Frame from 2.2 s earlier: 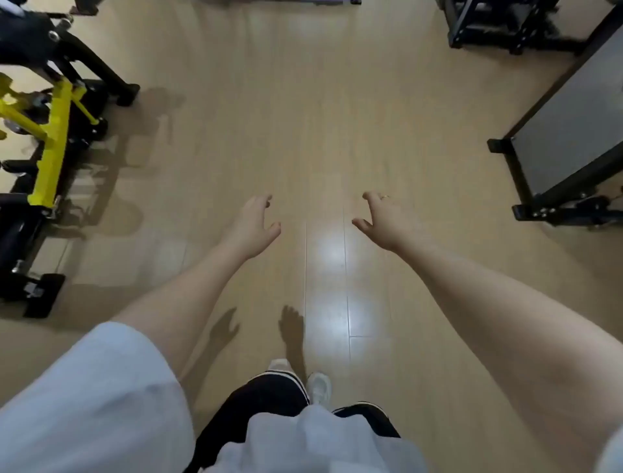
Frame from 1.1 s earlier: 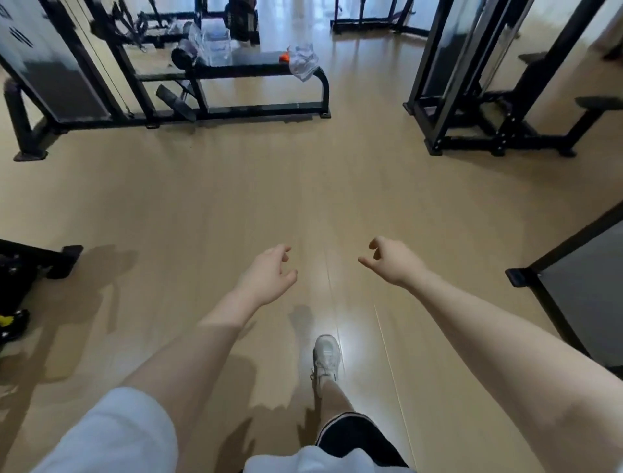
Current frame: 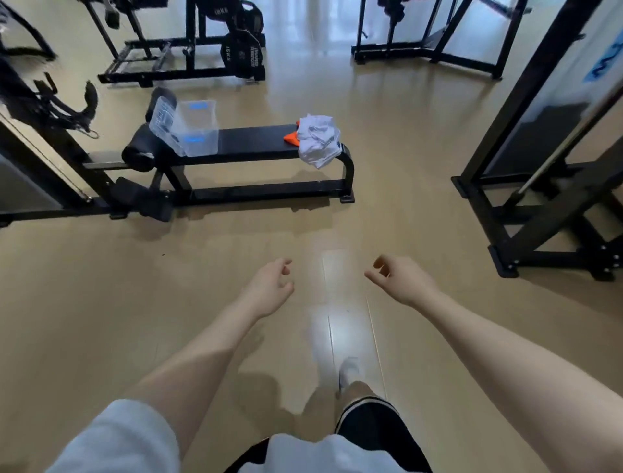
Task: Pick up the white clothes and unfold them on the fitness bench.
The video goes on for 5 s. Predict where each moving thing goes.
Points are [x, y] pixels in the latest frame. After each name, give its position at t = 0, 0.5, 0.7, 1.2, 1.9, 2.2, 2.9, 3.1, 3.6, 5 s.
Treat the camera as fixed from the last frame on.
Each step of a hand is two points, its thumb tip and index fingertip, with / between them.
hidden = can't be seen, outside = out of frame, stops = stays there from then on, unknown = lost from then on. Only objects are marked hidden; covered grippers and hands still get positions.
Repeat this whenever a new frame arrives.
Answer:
white tank top: [318, 139] [318, 139] [318, 139] [318, 139] [316, 134] [322, 103] [326, 50] [317, 51] [318, 61] [308, 69]
left hand: [289, 280]/[290, 258] [308, 135]/[304, 128] [302, 119]/[298, 115] [306, 92]/[307, 94] [316, 122]/[312, 124] [321, 78]/[319, 77] outside [311, 8]/[312, 4] [314, 9]/[316, 16] [303, 19]/[305, 24]
right hand: [366, 269]/[376, 266] [356, 130]/[362, 134] [342, 110]/[349, 116] [330, 87]/[334, 92] [319, 122]/[319, 124] [322, 79]/[322, 77] [325, 6]/outside [326, 6]/[331, 1] [314, 13]/[317, 10] [302, 26]/[300, 27]

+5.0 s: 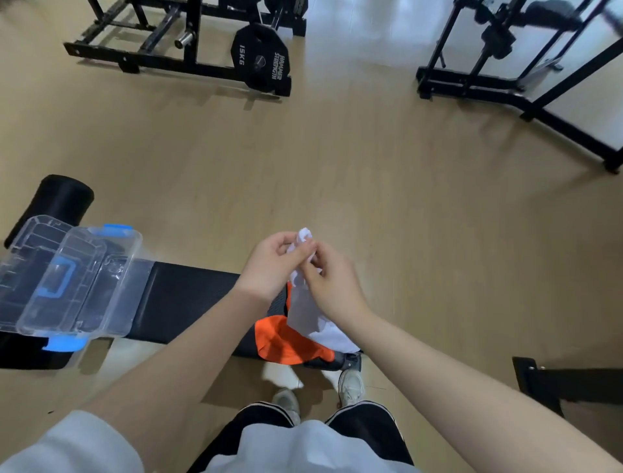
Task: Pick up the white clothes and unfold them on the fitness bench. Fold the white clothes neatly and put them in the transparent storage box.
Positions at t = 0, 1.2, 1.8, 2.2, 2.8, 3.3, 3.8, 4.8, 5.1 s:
white tank top: [308, 307] [504, 395] [580, 416] [552, 433] [367, 362] [258, 309] [242, 313] [243, 315] [253, 307]
left hand: [312, 239]/[315, 241] [548, 331]/[566, 353] [601, 387]/[603, 384] [503, 399]/[504, 391] [272, 325]/[281, 326] [150, 312]/[159, 312] [144, 326]/[136, 328] [301, 296]/[288, 286] [302, 291]/[281, 282]
right hand: [305, 255]/[295, 262] [511, 369]/[536, 371] outside [587, 332]/[564, 305] [341, 244]/[338, 248] [200, 239]/[200, 243] [182, 265]/[178, 266] [323, 283]/[332, 287] [331, 280]/[336, 280]

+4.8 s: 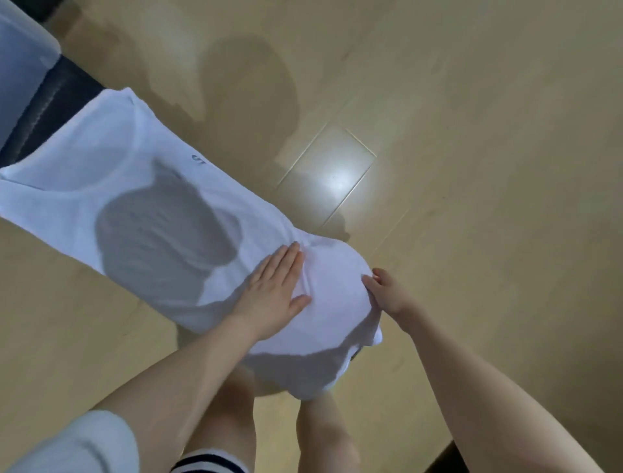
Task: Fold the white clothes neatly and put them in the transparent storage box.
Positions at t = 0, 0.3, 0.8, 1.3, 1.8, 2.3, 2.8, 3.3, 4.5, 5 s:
white tank top: [204, 249] [224, 251] [220, 247] [211, 244] [230, 265] [230, 265] [205, 271] [210, 219] [228, 230] [219, 251]
left hand: [308, 293]/[297, 249] [315, 286]/[289, 239] [281, 283]/[269, 246] [261, 289]/[263, 245] [143, 312]/[130, 270] outside [20, 201]/[16, 201] outside/[1, 211] [141, 285]/[149, 285] [90, 302]/[95, 301]
right hand: [357, 272]/[363, 273] [370, 268]/[377, 275] [286, 304]/[292, 275] [347, 329]/[368, 299] [227, 372]/[235, 349] [112, 282]/[125, 262] [98, 147]/[75, 112] [34, 126]/[40, 113] [167, 301]/[164, 301] [178, 363]/[181, 360]

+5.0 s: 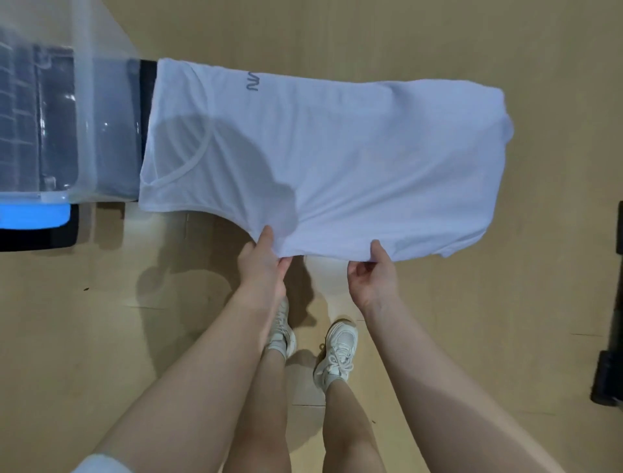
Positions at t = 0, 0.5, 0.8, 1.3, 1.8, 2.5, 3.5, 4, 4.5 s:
white tank top: [326, 164] [320, 150] [313, 152] [322, 150] [335, 150] [324, 147] [334, 148] [366, 149] [320, 151]
orange cloth: hidden hidden hidden hidden hidden [491, 163] [518, 204] [497, 220] [495, 219]
left hand: [271, 226]/[272, 227] [279, 173]/[260, 172] [370, 216]/[372, 198] [402, 216]/[396, 212] [467, 194]/[457, 173] [465, 116]/[461, 130] [526, 150]/[499, 162] [512, 185]/[500, 166] [437, 204]/[415, 178]
right hand: [366, 241]/[366, 238] [406, 215]/[402, 215] [442, 231]/[429, 228] [480, 243]/[485, 249] [508, 173]/[502, 173] [505, 127]/[500, 114] [563, 204]/[566, 210] [535, 204]/[535, 197] [483, 191]/[495, 167]

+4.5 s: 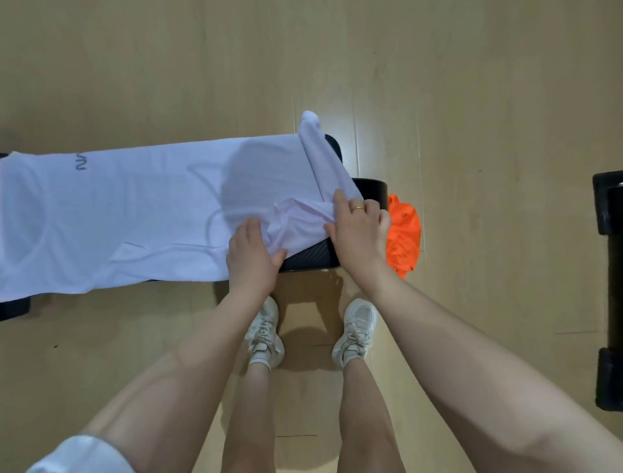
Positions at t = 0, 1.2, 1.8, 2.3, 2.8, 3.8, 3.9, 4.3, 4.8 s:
white tank top: [165, 213] [169, 211] [179, 207] [164, 210] [148, 213] [181, 209] [180, 214] [174, 192] [147, 174]
left hand: [281, 249]/[257, 225] [238, 229]/[235, 233] [168, 239]/[163, 237] [127, 256]/[120, 249] [99, 250]/[97, 238] [152, 142]/[153, 143] [158, 146]/[159, 149] [172, 132]/[179, 136] [127, 107]/[122, 108]
right hand: [328, 227]/[340, 198] [354, 230]/[350, 226] [242, 259]/[240, 243] [189, 265]/[210, 240] [191, 239]/[211, 220] [195, 161]/[201, 171] [197, 164]/[201, 175] [184, 143]/[183, 139] [167, 97]/[181, 104]

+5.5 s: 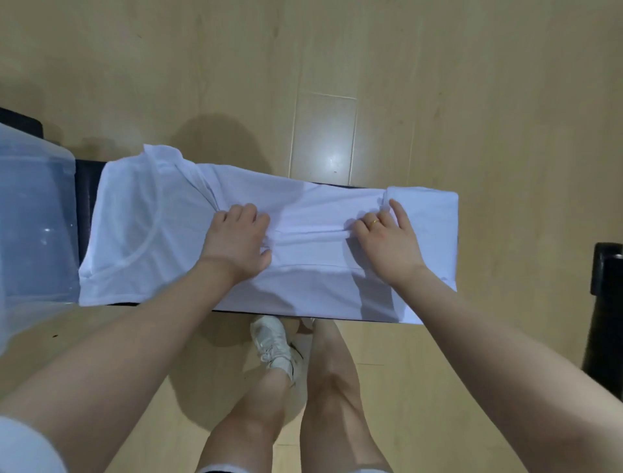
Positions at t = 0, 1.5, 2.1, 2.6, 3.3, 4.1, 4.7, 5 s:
white tank top: [277, 244] [325, 239] [324, 240] [304, 242] [274, 234] [265, 242] [272, 244] [267, 251]
left hand: [259, 254]/[252, 234] [417, 184]/[407, 188] [393, 235]/[362, 203] [273, 203]/[261, 191] [164, 158]/[174, 160] [140, 161]/[149, 147] [114, 252]/[131, 241] [138, 215]/[136, 199]
right hand: [374, 235]/[368, 232] [473, 206]/[471, 214] [420, 248]/[416, 216] [334, 233]/[326, 211] [223, 186]/[222, 179] [213, 206]/[206, 190] [204, 206]/[214, 206] [232, 191]/[235, 187]

